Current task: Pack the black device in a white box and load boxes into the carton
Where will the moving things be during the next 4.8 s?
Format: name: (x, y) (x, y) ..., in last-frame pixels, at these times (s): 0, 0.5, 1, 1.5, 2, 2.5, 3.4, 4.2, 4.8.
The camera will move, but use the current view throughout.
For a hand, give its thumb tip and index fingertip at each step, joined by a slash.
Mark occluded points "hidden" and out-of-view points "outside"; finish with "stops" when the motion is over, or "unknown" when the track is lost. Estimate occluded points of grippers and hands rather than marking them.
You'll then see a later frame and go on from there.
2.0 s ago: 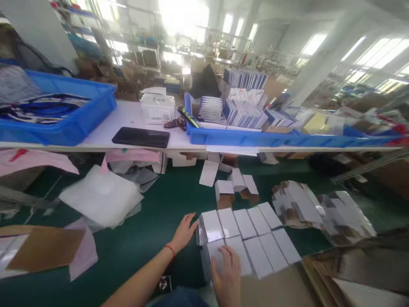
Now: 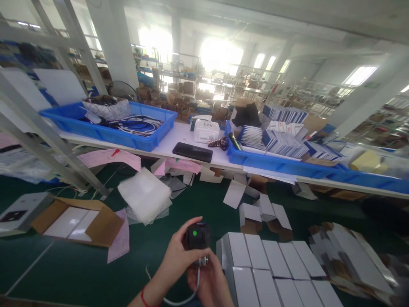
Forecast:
black device with white cable: (197, 240) (203, 246) (211, 262) (184, 244) (171, 236) (170, 237) (170, 233) (169, 236) (185, 228)
left hand: (207, 254)/(202, 221) (205, 264)/(203, 218) (214, 278)/(214, 237) (192, 238)/(188, 234) (182, 236)/(177, 229) (179, 231)/(175, 230) (177, 231)/(174, 235) (174, 223)/(171, 237) (151, 207)/(151, 208)

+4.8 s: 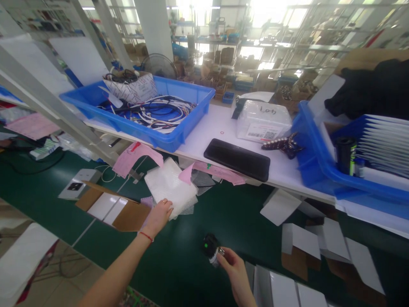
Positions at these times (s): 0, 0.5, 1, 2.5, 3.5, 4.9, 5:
black device with white cable: (211, 248) (223, 245) (214, 248) (207, 240) (210, 237) hidden hidden
bubble wrap bag: (173, 188) (189, 209) (192, 234) (213, 244) (209, 240) (239, 296) (237, 305)
small white box: hidden hidden hidden hidden hidden (209, 239) (208, 252)
left hand: (173, 208)/(173, 209) (197, 229)/(194, 236) (205, 250)/(205, 258) unknown
right hand: (217, 254)/(216, 250) (229, 253)/(229, 249) (222, 256)/(219, 252) (215, 258)/(210, 250) (224, 237)/(215, 229) (244, 302)/(244, 291) (243, 306)/(245, 294)

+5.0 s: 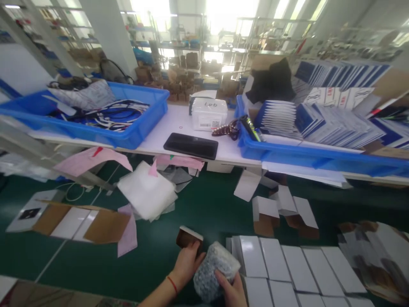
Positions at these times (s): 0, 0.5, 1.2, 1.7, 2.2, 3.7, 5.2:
bubble wrap bag: (215, 272) (182, 266) (192, 251) (193, 253) hidden hidden hidden
small white box: (189, 240) (184, 242) (192, 255) (192, 254) (190, 257) (185, 263) (236, 273)
row of white boxes: (310, 299) (310, 299) (310, 299) (310, 299) (310, 299) (310, 299) outside
left hand: (199, 251)/(199, 252) (180, 242)/(180, 246) (178, 255)/(182, 256) (180, 268)/(186, 257) (173, 278)/(186, 274) (174, 272)/(184, 245) outside/(279, 293)
right hand: (218, 269)/(222, 262) (194, 269)/(187, 259) (188, 277)/(188, 264) (197, 244)/(196, 239) (209, 268)/(194, 248) (190, 281)/(194, 250) outside/(360, 299)

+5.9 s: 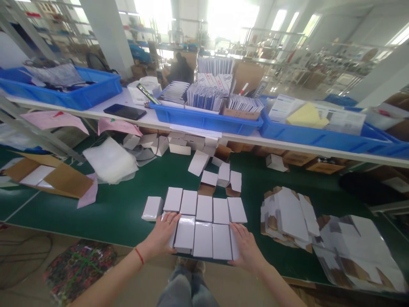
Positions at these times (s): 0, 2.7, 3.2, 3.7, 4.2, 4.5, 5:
row of white boxes: (203, 239) outside outside outside outside outside outside
left hand: (174, 251)/(181, 215) outside outside outside outside outside outside

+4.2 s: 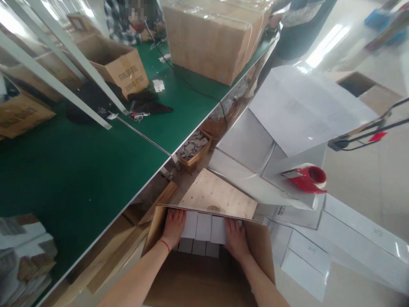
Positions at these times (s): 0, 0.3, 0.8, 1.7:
left hand: (178, 232)/(186, 212) (181, 231)/(185, 216) (171, 288)/(176, 279) (211, 237)/(219, 220)
right hand: (230, 243)/(225, 219) (227, 246)/(224, 222) (229, 258)/(222, 222) (233, 266)/(226, 235)

